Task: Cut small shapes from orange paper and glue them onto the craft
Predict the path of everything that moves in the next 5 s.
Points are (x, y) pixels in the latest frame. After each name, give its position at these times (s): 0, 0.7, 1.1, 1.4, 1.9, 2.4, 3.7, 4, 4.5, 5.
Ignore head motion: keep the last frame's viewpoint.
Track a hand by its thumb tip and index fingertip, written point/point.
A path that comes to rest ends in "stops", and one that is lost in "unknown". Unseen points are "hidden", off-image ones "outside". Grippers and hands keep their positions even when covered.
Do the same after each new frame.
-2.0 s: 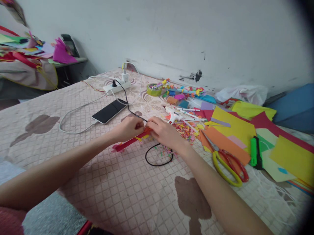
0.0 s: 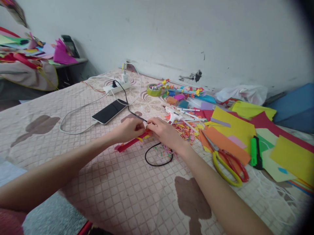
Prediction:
red and yellow paper craft: (134, 140) (134, 140) (134, 140) (134, 139) (136, 138) (143, 134) (145, 104) (146, 103) (143, 106) (143, 106)
left hand: (143, 130)/(140, 133) (144, 130)/(142, 133) (144, 130)/(142, 133) (143, 129)/(141, 132) (143, 128)/(140, 130) (144, 139)/(140, 132) (146, 109)/(143, 102) (149, 114)/(149, 103) (214, 164)/(202, 172) (207, 169)/(195, 164)
right hand: (150, 130)/(147, 130) (149, 131)/(146, 132) (151, 131)/(147, 132) (154, 129)/(148, 128) (173, 136)/(167, 132) (207, 157)/(200, 154) (204, 163)/(198, 162) (204, 162)/(201, 164) (204, 164)/(198, 175) (206, 162)/(201, 175)

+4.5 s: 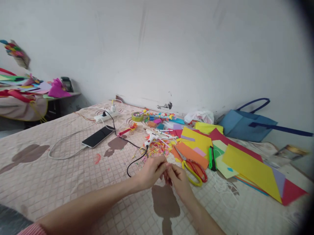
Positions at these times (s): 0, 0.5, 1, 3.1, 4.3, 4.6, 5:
small orange paper piece: hidden hidden hidden (181, 155) (165, 157) (170, 167) (167, 164)
left hand: (171, 164)/(166, 172) (168, 169)/(162, 169) (169, 182)/(156, 185) unknown
right hand: (167, 167)/(166, 178) (168, 165)/(168, 178) (177, 163)/(178, 171) (187, 156)/(185, 156) (169, 166)/(170, 163) (174, 162)/(172, 163) (172, 163)/(171, 166)

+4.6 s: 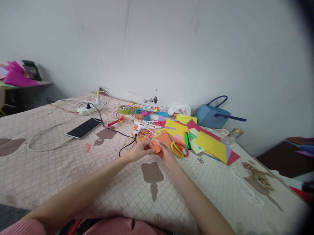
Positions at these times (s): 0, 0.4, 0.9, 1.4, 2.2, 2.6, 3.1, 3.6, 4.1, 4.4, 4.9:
left hand: (156, 150)/(152, 151) (154, 146)/(150, 147) (156, 146)/(152, 144) (156, 147)/(152, 150) (156, 147)/(152, 150) (156, 147)/(151, 151) (158, 151)/(153, 154) (157, 153)/(156, 155) (156, 147)/(154, 153) (153, 143)/(150, 148) (153, 145)/(149, 150)
right hand: (159, 143)/(157, 144) (157, 144)/(156, 146) (156, 144)/(155, 147) (156, 144)/(156, 148) (155, 146)/(155, 148) (156, 145)/(155, 148) (157, 144)/(157, 147) (156, 145)/(156, 149) (158, 144)/(159, 148) (158, 143)/(157, 149) (154, 147)/(155, 151)

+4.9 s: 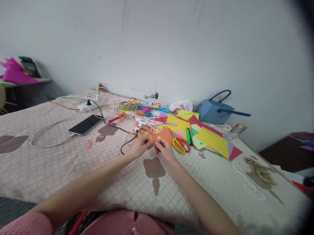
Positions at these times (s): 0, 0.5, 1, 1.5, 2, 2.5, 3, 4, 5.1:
red and yellow scissors: (179, 142) (179, 142) (179, 142) (179, 142) (179, 142) (179, 142) (179, 142) (179, 142) (179, 134)
left hand: (155, 141)/(151, 146) (153, 138)/(149, 140) (154, 140)/(150, 144) (154, 140)/(149, 144) (151, 134)/(149, 142) (151, 134)/(150, 142) (155, 143)/(150, 145) (154, 142)/(152, 143) (152, 136)/(148, 138)
right hand: (156, 143)/(157, 147) (156, 143)/(156, 147) (155, 145)/(156, 148) (154, 145)/(156, 149) (155, 143)/(156, 148) (155, 143)/(156, 148) (156, 142)/(156, 147) (154, 143)/(155, 146) (176, 133)/(177, 136)

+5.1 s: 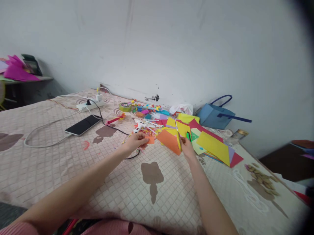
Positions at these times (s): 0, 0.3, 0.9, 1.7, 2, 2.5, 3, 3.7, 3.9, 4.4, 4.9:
small orange paper piece: (151, 139) (147, 135) (144, 129) (144, 129) (144, 130) (144, 129) (144, 129) (150, 139) (152, 152) (149, 155) (148, 152)
red and yellow scissors: (179, 138) (160, 147) (154, 151) (153, 151) (152, 151) (152, 151) (152, 152) (162, 147) (165, 145) (163, 146) (163, 146)
left hand: (151, 140)/(147, 141) (148, 133)/(144, 136) (143, 127)/(139, 130) (143, 127)/(140, 131) (143, 128)/(140, 131) (143, 128)/(140, 130) (143, 128)/(139, 131) (151, 137)/(146, 140) (154, 149)/(149, 149) (154, 150)/(152, 148) (154, 146)/(148, 150)
right hand: (176, 137)/(177, 140) (159, 144)/(156, 149) (149, 151)/(151, 156) (148, 152)/(150, 157) (147, 152)/(151, 157) (149, 151)/(151, 158) (149, 152)/(151, 159) (158, 144)/(158, 150) (156, 146)/(159, 148) (153, 148)/(156, 150) (153, 148)/(158, 149)

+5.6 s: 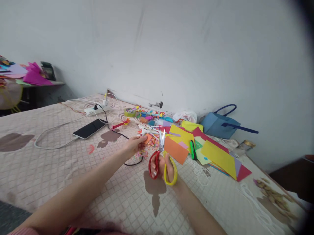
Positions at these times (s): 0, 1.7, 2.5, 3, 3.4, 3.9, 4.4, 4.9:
red and yellow scissors: (162, 159) (157, 164) stops
right hand: (168, 153)/(155, 161) (164, 156)/(149, 171) unknown

